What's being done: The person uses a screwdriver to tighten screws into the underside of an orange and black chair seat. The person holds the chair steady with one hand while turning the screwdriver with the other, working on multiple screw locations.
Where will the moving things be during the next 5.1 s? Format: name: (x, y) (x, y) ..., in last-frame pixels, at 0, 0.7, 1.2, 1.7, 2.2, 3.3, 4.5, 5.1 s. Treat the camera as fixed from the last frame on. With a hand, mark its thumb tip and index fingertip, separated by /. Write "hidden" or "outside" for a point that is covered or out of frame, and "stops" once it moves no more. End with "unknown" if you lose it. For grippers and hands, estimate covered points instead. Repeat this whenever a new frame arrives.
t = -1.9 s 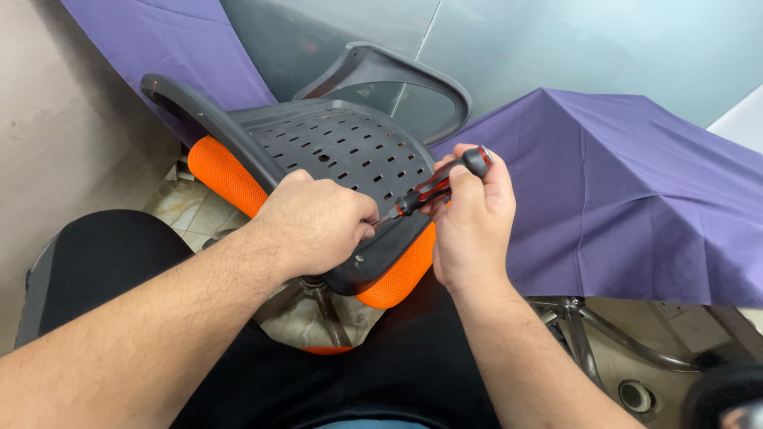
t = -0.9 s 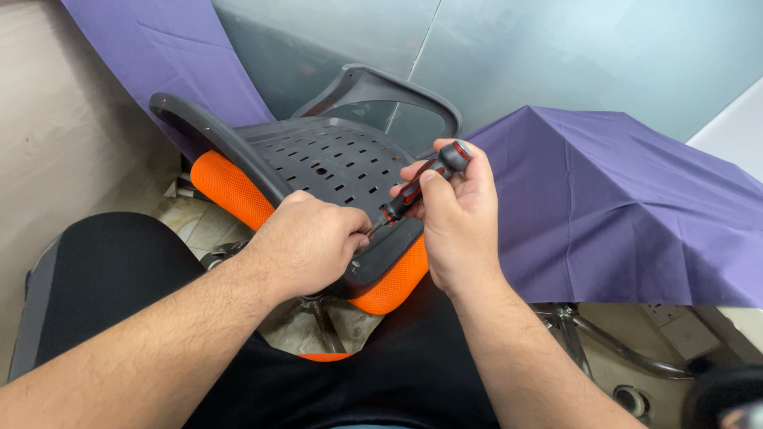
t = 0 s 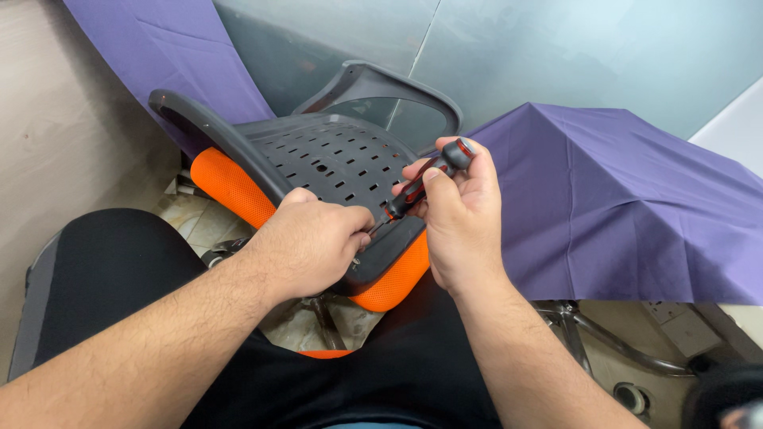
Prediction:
red and black screwdriver: (415, 189) (409, 185) (398, 185) (391, 175) (387, 180) (391, 186) stops
left hand: (367, 240)/(366, 243) (363, 240)/(361, 245) (369, 237)/(359, 239) (377, 211)/(384, 193) (373, 193)/(379, 187) (387, 203)/(392, 200) (383, 205)/(387, 200) (382, 209)/(385, 205)
right hand: (432, 171)/(440, 142) (421, 167)/(428, 134) (411, 157)/(424, 110) (417, 155)/(419, 110) (427, 137)/(412, 106) (426, 133)/(412, 115) (440, 137)/(428, 110) (435, 137)/(423, 117)

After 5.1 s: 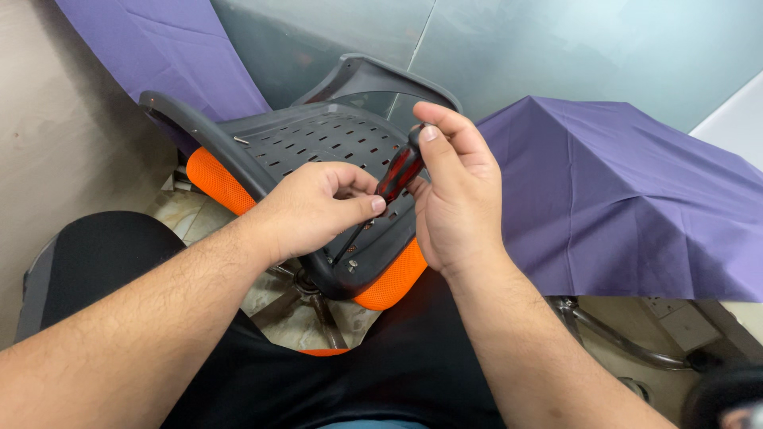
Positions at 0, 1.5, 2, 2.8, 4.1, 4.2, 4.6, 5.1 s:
left hand: (378, 204)/(382, 200) (377, 201)/(386, 206) (378, 206)/(383, 219) (378, 200)/(385, 223) (372, 206)/(386, 209) (371, 213)/(379, 210) (376, 212)/(378, 208) (380, 209)/(383, 213)

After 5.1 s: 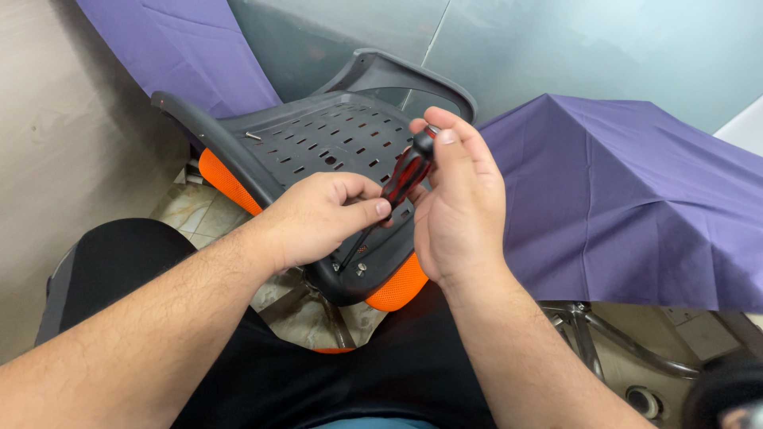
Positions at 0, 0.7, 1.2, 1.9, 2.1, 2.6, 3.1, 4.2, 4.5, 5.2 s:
left hand: (390, 209)/(393, 212) (385, 211)/(390, 217) (386, 216)/(389, 215) (383, 214)/(390, 215) (390, 228)/(383, 218) (341, 266)/(324, 263) (340, 268)/(332, 266) (359, 265)/(320, 265) (359, 262)/(324, 263) (361, 265)/(327, 268)
right hand: (449, 136)/(435, 116) (454, 136)/(435, 123) (450, 139)/(435, 119) (452, 139)/(436, 120) (436, 144)/(426, 122) (459, 142)/(442, 114) (441, 146)/(433, 111) (428, 164)/(451, 119) stops

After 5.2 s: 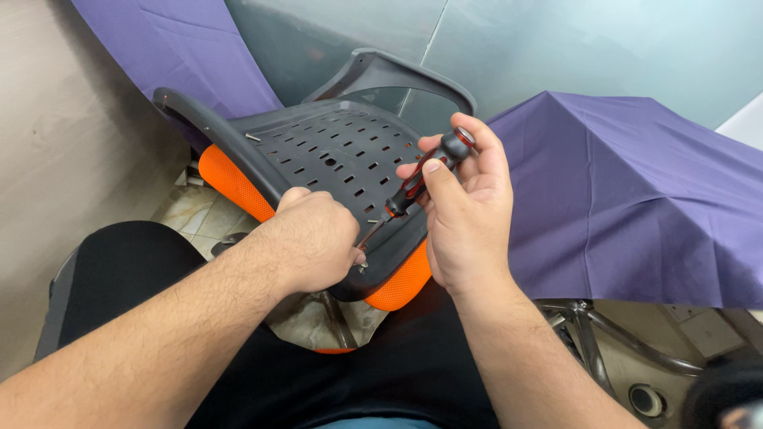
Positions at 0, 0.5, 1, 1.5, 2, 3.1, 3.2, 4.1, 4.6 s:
red and black screwdriver: (412, 189) (413, 191) (413, 189) (414, 191) (415, 190) (399, 184) stops
left hand: (364, 264)/(329, 267) (363, 269)/(326, 265) (360, 265)/(326, 261) (352, 258)/(321, 260) (362, 263)/(327, 264) (362, 252)/(341, 258) (372, 238)/(358, 240) (390, 206)/(396, 216) (387, 206)/(393, 214)
right hand: (430, 163)/(453, 117) (431, 164)/(456, 119) (430, 166)/(452, 123) (432, 166)/(457, 126) (433, 166)/(456, 126) (413, 170)/(432, 111) (416, 171)/(428, 111) (444, 134)/(425, 109) (437, 128)/(420, 110)

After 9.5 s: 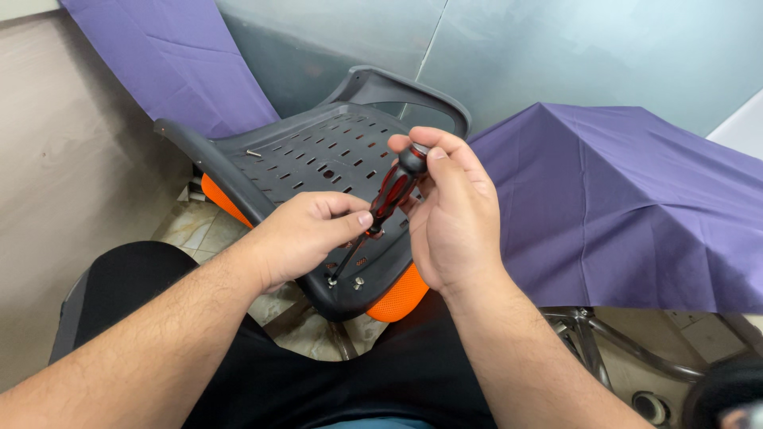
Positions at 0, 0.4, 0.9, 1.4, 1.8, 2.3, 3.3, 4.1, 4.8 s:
right hand: (437, 149)/(419, 135) (424, 150)/(415, 134) (430, 154)/(420, 134) (428, 149)/(413, 130) (437, 153)/(424, 129) (441, 145)/(423, 134) (441, 144)/(422, 135) (434, 148)/(416, 127) (420, 148)/(413, 125)

